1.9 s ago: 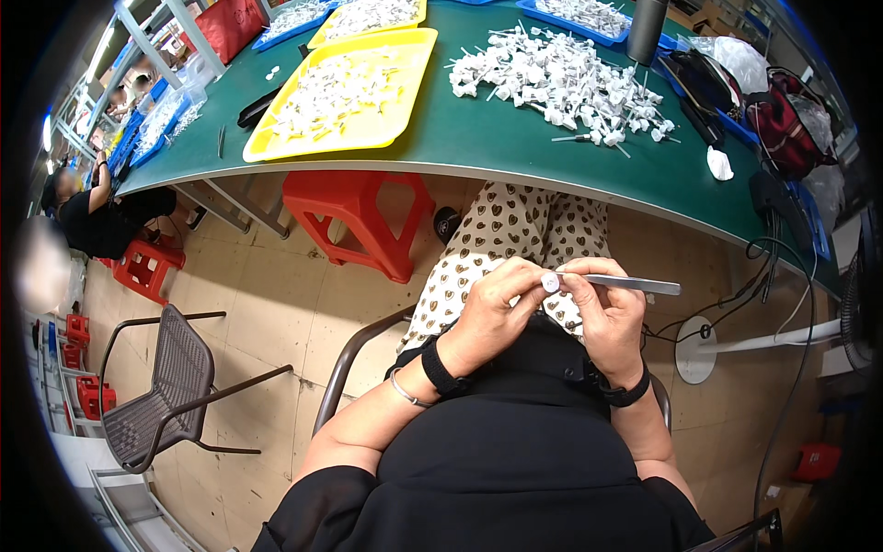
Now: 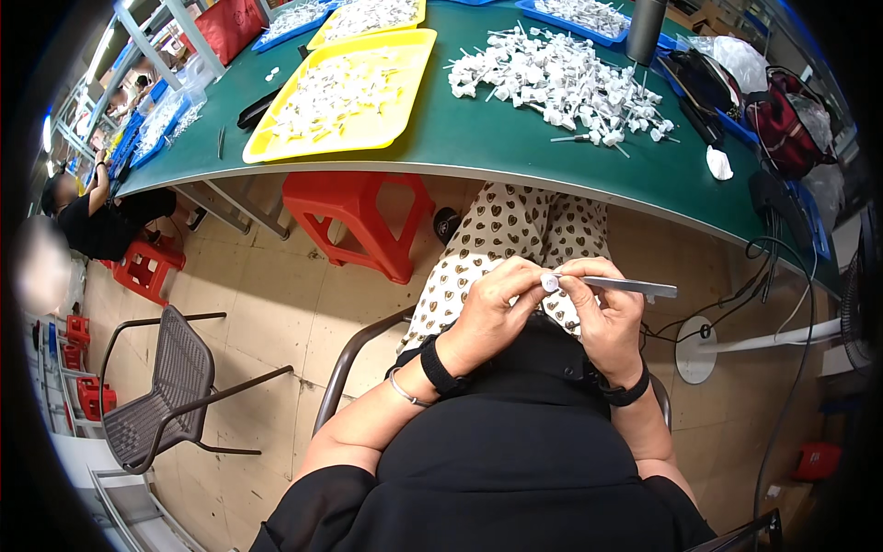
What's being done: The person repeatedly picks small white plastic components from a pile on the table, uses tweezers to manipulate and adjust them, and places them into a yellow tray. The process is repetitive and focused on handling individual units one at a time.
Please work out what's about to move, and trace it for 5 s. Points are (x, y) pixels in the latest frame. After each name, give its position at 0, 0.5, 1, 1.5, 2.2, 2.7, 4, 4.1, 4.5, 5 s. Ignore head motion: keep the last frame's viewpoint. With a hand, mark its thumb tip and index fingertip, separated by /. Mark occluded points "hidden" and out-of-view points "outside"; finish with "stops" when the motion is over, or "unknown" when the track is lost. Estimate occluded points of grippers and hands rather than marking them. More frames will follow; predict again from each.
metal tweezers: (624, 284) (623, 287) (606, 311) (621, 281) (625, 284) (623, 283) (673, 260) (652, 255) (639, 254) (620, 275)
small white plastic component: hidden hidden hidden hidden hidden hidden hidden hidden (528, 189) (538, 269)
left hand: (546, 288)/(552, 275) (547, 290)/(553, 277) (542, 291)/(551, 279) (544, 288)/(552, 276) (542, 286)/(555, 268) (523, 279)/(548, 256) (578, 139)/(578, 133) (578, 131)/(577, 125) (538, 200)/(540, 196) (536, 276)/(545, 264)
right hand: (563, 279)/(563, 271) (560, 281)/(563, 275) (550, 290)/(556, 285) (565, 280)/(561, 271) (571, 282)/(573, 265) (572, 283)/(575, 265) (619, 250)/(611, 240) (621, 250)/(613, 240) (610, 255)/(604, 240) (573, 274)/(573, 257)

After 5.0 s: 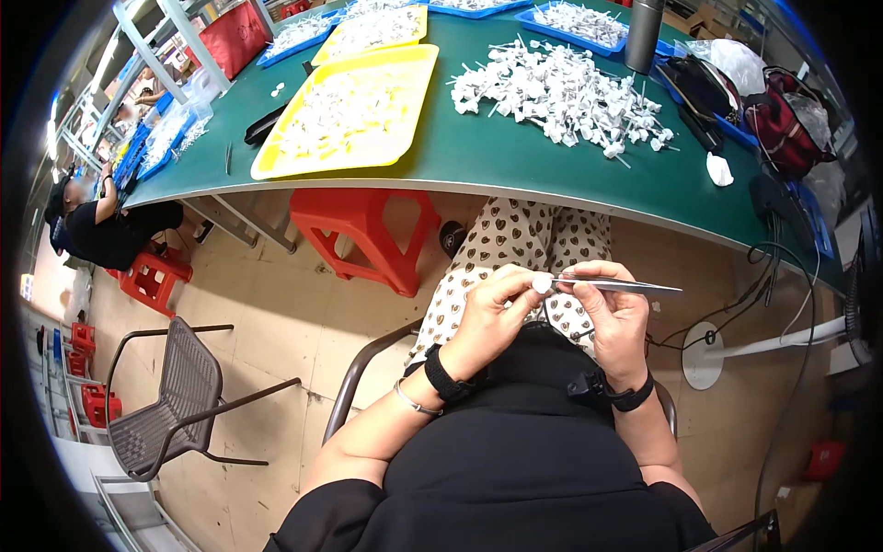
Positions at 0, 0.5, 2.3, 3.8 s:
metal tweezers: (622, 286) (620, 295) (626, 294) (622, 304)
left hand: (540, 288)/(549, 276) (547, 300)/(554, 291) stops
right hand: (576, 286)/(575, 269) (565, 291)/(566, 282) stops

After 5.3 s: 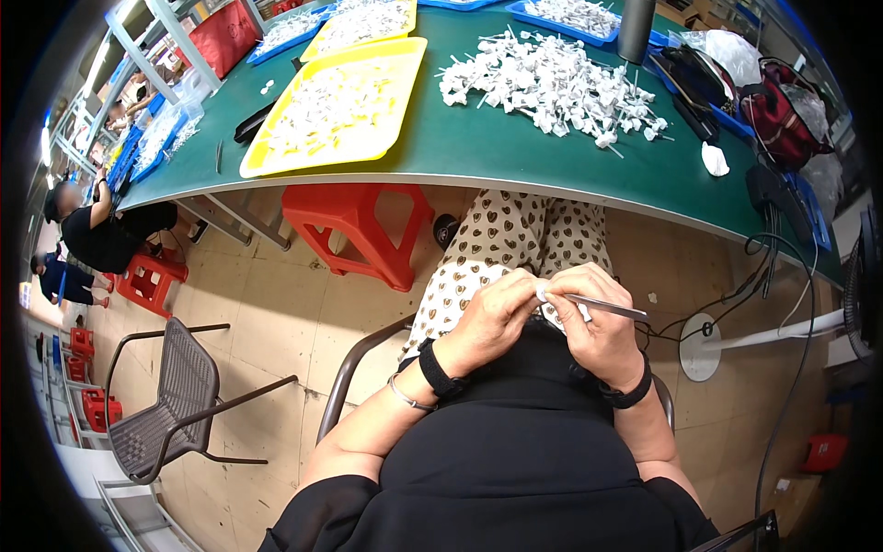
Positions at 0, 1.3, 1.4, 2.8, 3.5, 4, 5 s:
metal tweezers: (602, 305) (617, 285) (618, 285) (635, 271) (627, 274) (627, 275) (631, 250)
small white plastic component: (542, 290) (540, 286) (540, 286) (517, 253) hidden hidden hidden
small white plastic component: hidden hidden hidden hidden hidden (528, 106) (534, 226)
left hand: (540, 300)/(551, 288) (539, 295)/(547, 284) (539, 295)/(547, 284) (513, 249)/(522, 236) (529, 122)/(539, 120) (541, 112)/(530, 106) (540, 240)/(543, 234)
right hand: (549, 294)/(554, 289) (561, 280)/(559, 274) (561, 280)/(560, 274) (587, 267)/(587, 255) (572, 273)/(575, 266) (573, 273)/(576, 265) (608, 250)/(599, 236)

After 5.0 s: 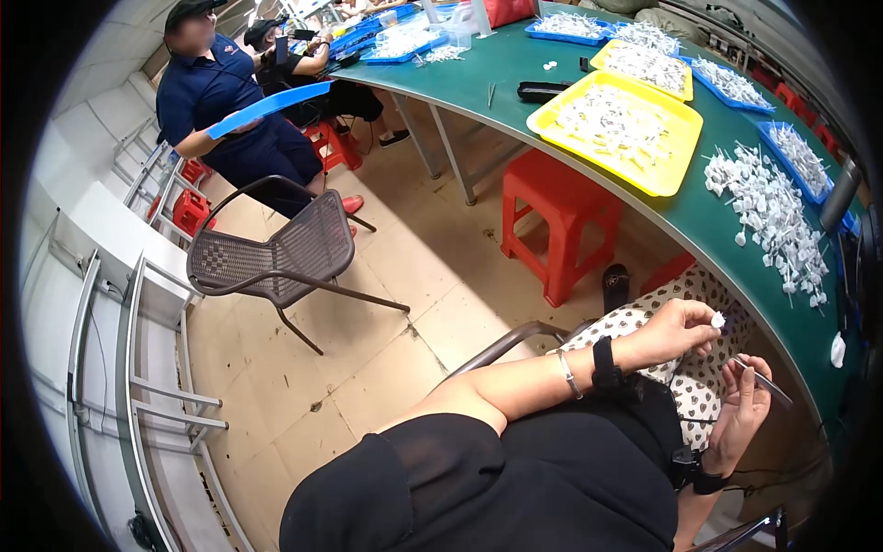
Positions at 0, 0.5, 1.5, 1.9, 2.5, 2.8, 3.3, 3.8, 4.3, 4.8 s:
metal tweezers: (763, 379) (762, 377) (766, 379) (760, 377) (761, 378) (759, 377) (748, 385) stops
small white plastic component: (717, 320) (713, 338) (711, 349) (708, 349) (710, 355) (711, 350) (696, 354) (696, 361) stops
left hand: (716, 333)/(718, 330) (711, 349)/(712, 350) (712, 358)/(713, 361) (709, 360)/(709, 363) (711, 364)/(713, 365) (711, 361)/(712, 359) (694, 363)/(699, 357) (692, 369)/(697, 363) stops
right hand: (750, 370)/(750, 356) (750, 372)/(750, 354) (755, 378)/(754, 361) (751, 376)/(746, 362) (752, 376)/(746, 363) (752, 375)/(747, 360) (725, 369)/(730, 356) (710, 371)/(712, 362) stops

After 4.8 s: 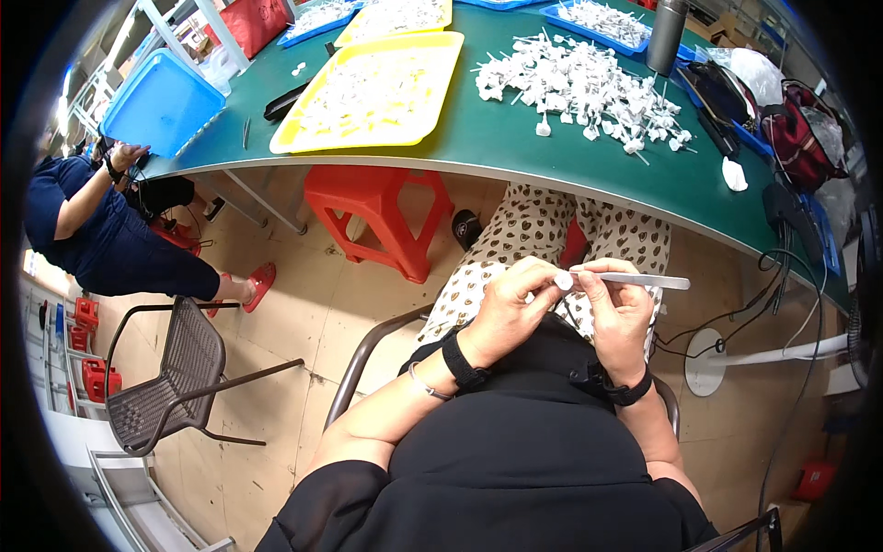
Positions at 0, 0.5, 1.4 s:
right hand: (583, 275)/(582, 267) (581, 276)/(577, 273) (574, 289)/(574, 285)

